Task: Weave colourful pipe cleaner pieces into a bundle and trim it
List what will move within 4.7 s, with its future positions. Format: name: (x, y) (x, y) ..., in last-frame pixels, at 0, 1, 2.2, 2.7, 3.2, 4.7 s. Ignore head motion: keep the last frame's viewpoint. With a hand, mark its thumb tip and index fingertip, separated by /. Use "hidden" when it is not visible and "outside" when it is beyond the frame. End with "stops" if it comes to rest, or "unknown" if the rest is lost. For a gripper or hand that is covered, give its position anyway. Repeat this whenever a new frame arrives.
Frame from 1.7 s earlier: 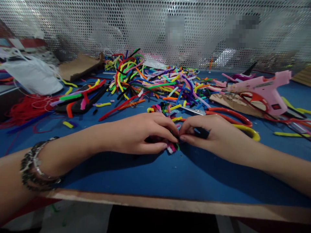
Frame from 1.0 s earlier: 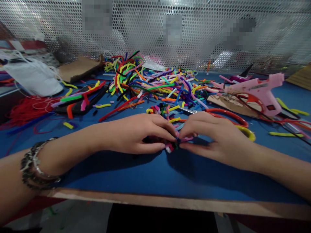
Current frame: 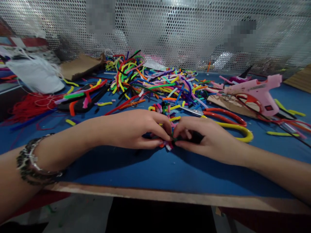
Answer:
left hand: (163, 144)/(172, 149) (161, 144)/(174, 149) (160, 146)/(169, 151) (159, 145)/(168, 153) (159, 146)/(171, 156) (157, 143)/(163, 135)
right hand: (177, 142)/(175, 141) (178, 134)/(178, 134) (175, 145)/(173, 145) (172, 141)/(170, 146) (173, 140)/(170, 142) (201, 122)/(182, 122)

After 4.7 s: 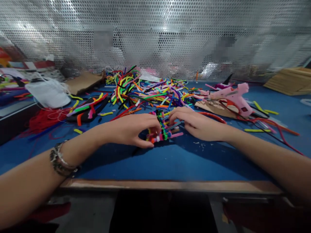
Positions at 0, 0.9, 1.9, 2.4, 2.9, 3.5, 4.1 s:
woven multicolour pipe cleaner bundle: (161, 128) (152, 100) (113, 67) (126, 72) (127, 73) (130, 77) (136, 82)
scissors with red and yellow handles: (204, 118) (199, 122) (196, 112) (193, 113) (189, 115) (190, 109) (190, 117)
left hand: (152, 144)/(157, 136) (152, 113)/(153, 119) (127, 82)/(129, 90) (145, 95)/(143, 102) (145, 94)/(144, 103) (145, 98)/(145, 105) (146, 103)/(148, 110)
right hand: (186, 123)/(171, 125) (207, 126)/(204, 123) (197, 122)/(178, 122) (198, 125)/(174, 124) (179, 117)/(178, 128) (182, 117)/(179, 119) (184, 138)/(177, 124)

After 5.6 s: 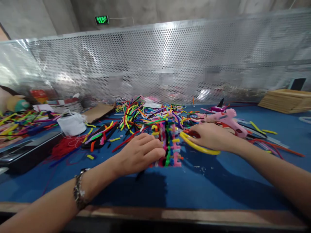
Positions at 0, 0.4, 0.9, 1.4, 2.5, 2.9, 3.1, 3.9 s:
woven multicolour pipe cleaner bundle: (166, 144) (174, 164) (167, 169) (167, 167) (170, 165) stops
left hand: (161, 154)/(162, 157) (156, 155)/(167, 167) (169, 174)/(160, 166) (171, 176)/(165, 166) (169, 176)/(174, 180) (169, 176)/(175, 179) (168, 174)/(172, 179) (167, 175)/(170, 179)
right hand: (184, 137)/(196, 140) (191, 168)/(176, 161) (180, 176)/(168, 167) (181, 170)/(175, 169) (180, 177)/(178, 177) (176, 168)/(176, 169) (177, 167)/(176, 168) (175, 171)/(174, 172)

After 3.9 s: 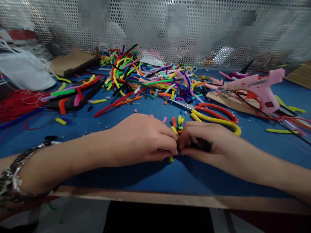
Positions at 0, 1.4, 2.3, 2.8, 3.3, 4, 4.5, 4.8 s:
woven multicolour pipe cleaner bundle: (174, 138) (168, 139) (165, 140) (160, 141) (163, 144) (157, 142) stops
left hand: (169, 153)/(173, 157) (167, 152)/(170, 150) (168, 152)/(166, 143) (165, 153)/(164, 138) (158, 153)/(165, 140) (153, 157)/(169, 139) (153, 155)/(163, 142) (154, 155)/(167, 138)
right hand: (182, 149)/(181, 150) (171, 162)/(173, 155) (172, 153)/(173, 157) (169, 150)/(173, 150) (164, 157)/(170, 148) (161, 156)/(164, 158) (161, 152)/(162, 150) (155, 159)/(155, 155)

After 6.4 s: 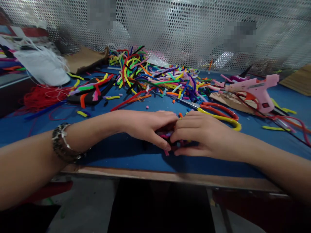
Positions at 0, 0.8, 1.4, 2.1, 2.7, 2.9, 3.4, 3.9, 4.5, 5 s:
woven multicolour pipe cleaner bundle: (173, 135) (172, 136) (171, 134) (172, 132) (179, 132) (180, 132) (183, 118) (188, 123) (189, 102) (187, 104)
left hand: (174, 152)/(174, 136) (166, 145)/(174, 135) (166, 144)/(172, 139) (162, 142)/(177, 133) (168, 136)/(179, 131) (174, 136)/(178, 116) (184, 115)/(173, 122) (190, 122)/(171, 124) (196, 113)/(189, 81) (194, 124)/(186, 94)
right hand: (174, 153)/(172, 147) (170, 152)/(169, 146) (166, 142)/(165, 143) (169, 146)/(166, 149) (197, 122)/(184, 116) (194, 114)/(191, 113) (202, 105)/(197, 114) (197, 103)/(209, 121) (210, 92)/(209, 109) (205, 95)/(207, 111)

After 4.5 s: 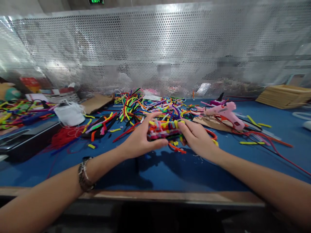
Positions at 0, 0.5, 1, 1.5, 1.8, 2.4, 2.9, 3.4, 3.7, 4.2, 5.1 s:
woven multicolour pipe cleaner bundle: (165, 131) (164, 132) (165, 132) (153, 114) (151, 119) (157, 123) (167, 129) (165, 136) (173, 124) (173, 130) (172, 130)
bunch of loose pipe cleaners: (101, 125) (101, 125) (101, 125) (101, 125) (101, 125) (101, 125) (101, 125) (101, 125) (120, 125) (126, 127) (129, 121)
small clump of orange and yellow pipe cleaner offcuts: (177, 148) (177, 148) (177, 148) (174, 143) (181, 140) (184, 142) hidden hidden hidden hidden hidden
left hand: (168, 138)/(164, 116) (169, 146)/(161, 126) (160, 128)/(163, 124) (143, 111)/(143, 106) (140, 110)/(138, 106) (159, 107)/(158, 101) (164, 113)/(165, 113) (168, 121)/(166, 125) (134, 122)/(133, 118) (124, 116)/(124, 119) (97, 131)/(95, 120)
right hand: (177, 122)/(181, 134) (176, 125)/(180, 136) (175, 125)/(181, 134) (172, 145)/(169, 141) (177, 129)/(174, 135) (158, 124)/(163, 131) (172, 115)/(165, 108) (169, 119)/(161, 119) (178, 111)/(177, 115) (176, 117)/(175, 122) (176, 119)/(174, 122)

